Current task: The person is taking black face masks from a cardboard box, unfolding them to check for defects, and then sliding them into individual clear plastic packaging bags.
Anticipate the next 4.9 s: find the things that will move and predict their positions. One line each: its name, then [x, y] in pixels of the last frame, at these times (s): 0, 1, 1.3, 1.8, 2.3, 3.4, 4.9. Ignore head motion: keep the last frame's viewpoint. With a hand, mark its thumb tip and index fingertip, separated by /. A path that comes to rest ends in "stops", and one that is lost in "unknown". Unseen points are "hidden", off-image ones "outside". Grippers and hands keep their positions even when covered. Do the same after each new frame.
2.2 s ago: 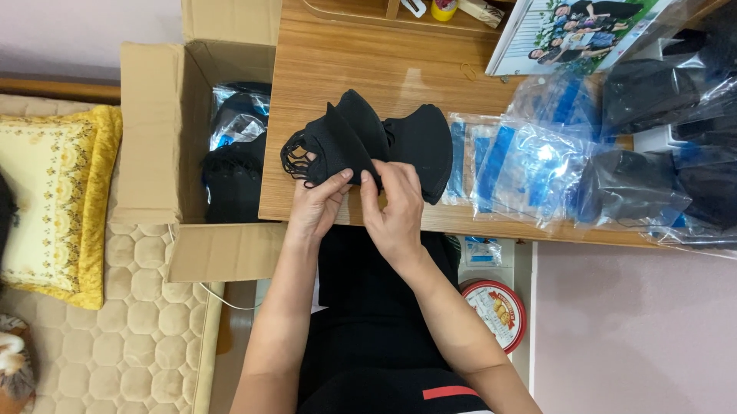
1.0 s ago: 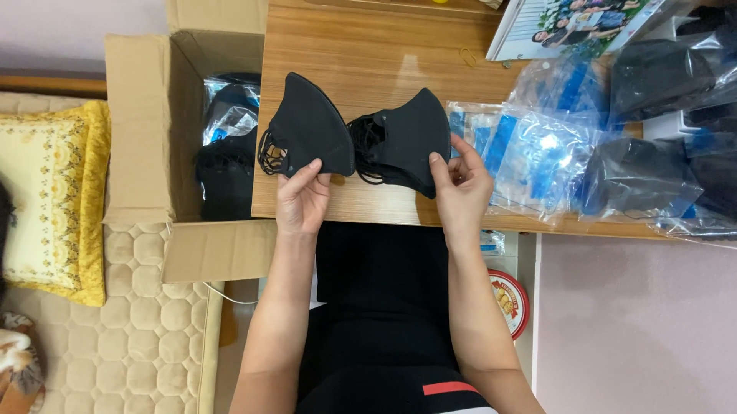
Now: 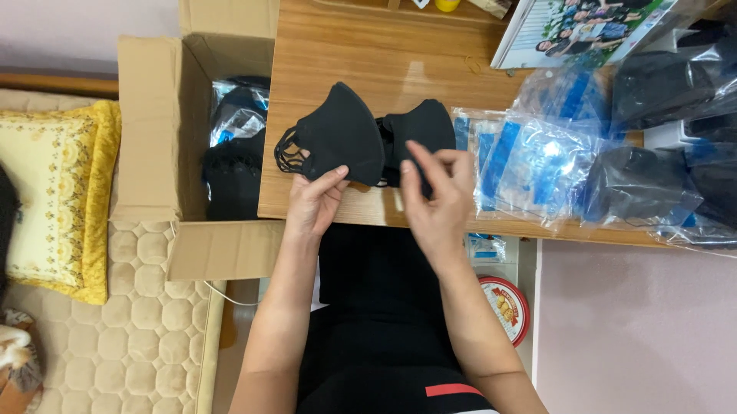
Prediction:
bunch of black face masks: [341, 137] [339, 123] [327, 134] [323, 132] [333, 134] [338, 136] [320, 130]
black face mask: hidden [338, 163] [429, 125] [420, 142] [420, 140] [423, 132] hidden
left hand: [344, 172]/[330, 150] [347, 174]/[334, 152] [333, 172]/[319, 152] [332, 166]/[318, 146] [338, 171]/[325, 149] [348, 172]/[335, 152] [330, 168]/[312, 145]
right hand: [406, 165]/[409, 142] [386, 169]/[379, 160] [456, 157]/[457, 148] [447, 164]/[459, 146] [443, 165]/[447, 149] [373, 165]/[378, 131] [446, 156]/[451, 151]

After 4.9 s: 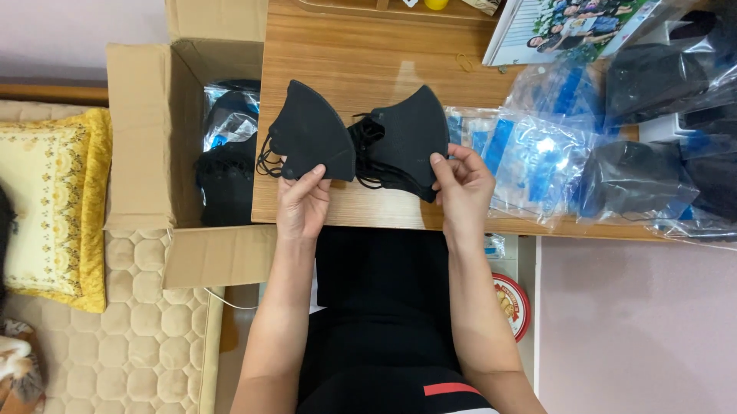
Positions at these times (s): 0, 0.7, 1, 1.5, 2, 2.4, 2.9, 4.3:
bunch of black face masks: [311, 133] [326, 138] [333, 142] [334, 138] [334, 129] [300, 138] [308, 137] [326, 151]
black face mask: hidden [326, 138] [332, 143] [328, 145] [317, 177] [403, 135] [407, 141] [392, 135]
left hand: [321, 172]/[303, 149] [334, 174]/[317, 149] [340, 178]/[326, 151] [343, 181]/[328, 152] [340, 184]/[322, 163] [311, 169]/[290, 151] [315, 171]/[293, 154] [336, 181]/[315, 145]
right hand: [437, 156]/[442, 150] [431, 163]/[434, 149] [427, 160]/[427, 145] [364, 159]/[366, 148] [384, 174]/[388, 170] [433, 153]/[438, 150] [437, 159]/[446, 144] [351, 168]/[349, 157]

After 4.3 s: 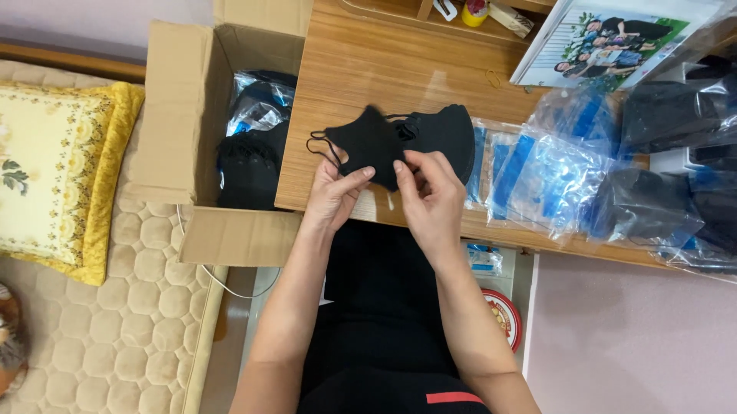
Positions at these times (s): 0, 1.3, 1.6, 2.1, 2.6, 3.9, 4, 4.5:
stack of black face masks: [443, 138] [447, 146] [444, 157] [439, 169] [474, 169] [478, 177] [488, 169] [455, 163]
left hand: [368, 176]/[351, 138] [420, 164]/[416, 105] [404, 177]/[401, 123] [398, 187]/[395, 134] [402, 186]/[425, 144] [405, 189]/[448, 151] [425, 182]/[434, 111] [401, 186]/[393, 153]
right hand: [398, 163]/[397, 152] [450, 167]/[473, 147] [435, 177]/[459, 153] [417, 186]/[445, 159] [424, 190]/[447, 169] [423, 195]/[444, 164] [431, 192]/[455, 163] [426, 182]/[445, 161]

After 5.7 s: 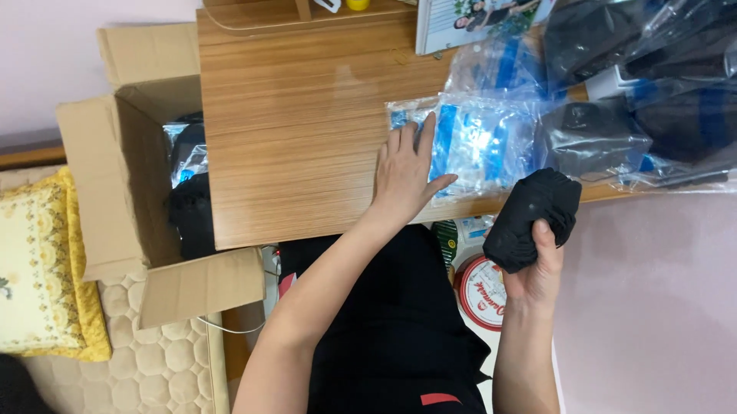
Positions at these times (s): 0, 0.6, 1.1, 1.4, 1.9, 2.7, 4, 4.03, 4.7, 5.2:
stack of black face masks: [532, 216] [514, 224] [434, 218] [436, 215] [481, 211] [398, 182] [362, 181] [363, 181] [379, 174] [389, 178]
clear plastic bag with blue label: [474, 144] [454, 123] [355, 141] [340, 141] [287, 156] [286, 148] [293, 147] [296, 149] [338, 140] [351, 127]
left hand: [453, 177]/[429, 119] [406, 134]/[410, 104] [313, 159]/[310, 134] [298, 163]/[294, 138] [254, 180]/[239, 161] [319, 180]/[318, 172] [324, 198]/[327, 199] [327, 199]/[329, 201] [385, 228]/[379, 192] [345, 229]/[278, 206]
right hand: [540, 223]/[538, 209] [516, 237]/[522, 223] [424, 244]/[436, 204] [420, 225]/[435, 197] [478, 212]/[487, 183] [397, 196]/[401, 166] [347, 198]/[374, 152] [346, 195]/[380, 146] [378, 193]/[386, 168] [393, 184]/[394, 163]

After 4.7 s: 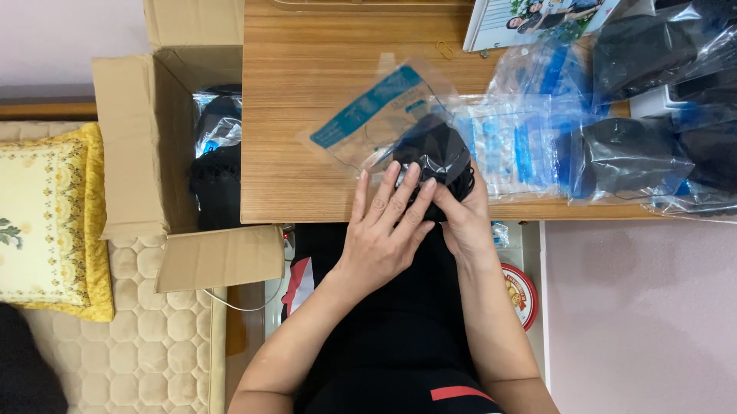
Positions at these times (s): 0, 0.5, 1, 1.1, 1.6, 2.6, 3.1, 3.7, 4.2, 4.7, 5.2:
stack of black face masks: [435, 161] [439, 168] [402, 183] [401, 183] [386, 164] [376, 163] [396, 161] [400, 150] [454, 143] outside outside
clear plastic bag with blue label: [386, 124] [398, 114] [370, 143] [369, 145] [372, 157] [375, 169] [395, 157] [400, 149] [452, 148] outside outside
left hand: [433, 216]/[437, 179] [392, 212]/[333, 179] [406, 212]/[381, 161] [404, 209]/[380, 163] [400, 197]/[391, 177] [377, 177]/[402, 175] [396, 190]/[451, 204] [390, 187]/[404, 194] [373, 163]/[382, 159] stops
right hand: [429, 181]/[440, 156] [443, 174]/[445, 154] [407, 174]/[422, 163] [412, 177]/[423, 155] [399, 200]/[424, 159] [387, 197]/[423, 159] [431, 169]/[428, 137] [389, 196]/[427, 129] [474, 154]/[502, 127] outside outside

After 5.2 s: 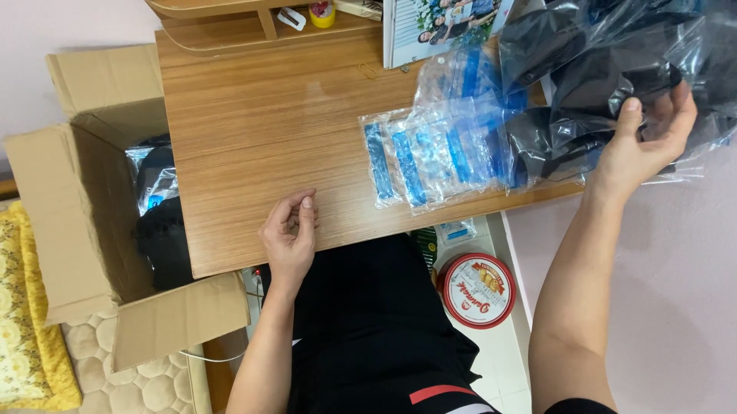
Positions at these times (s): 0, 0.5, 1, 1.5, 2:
stack of black face masks: [613, 83] [617, 98] [607, 106] [527, 50] [529, 46]
clear plastic bag with blue label: [610, 90] [616, 103] [605, 114] [524, 62] [526, 58]
right hand: [630, 101]/[678, 82] [645, 112]/[690, 102] [641, 127]/[687, 118] [543, 67]/[573, 44] [540, 65]/[579, 35]

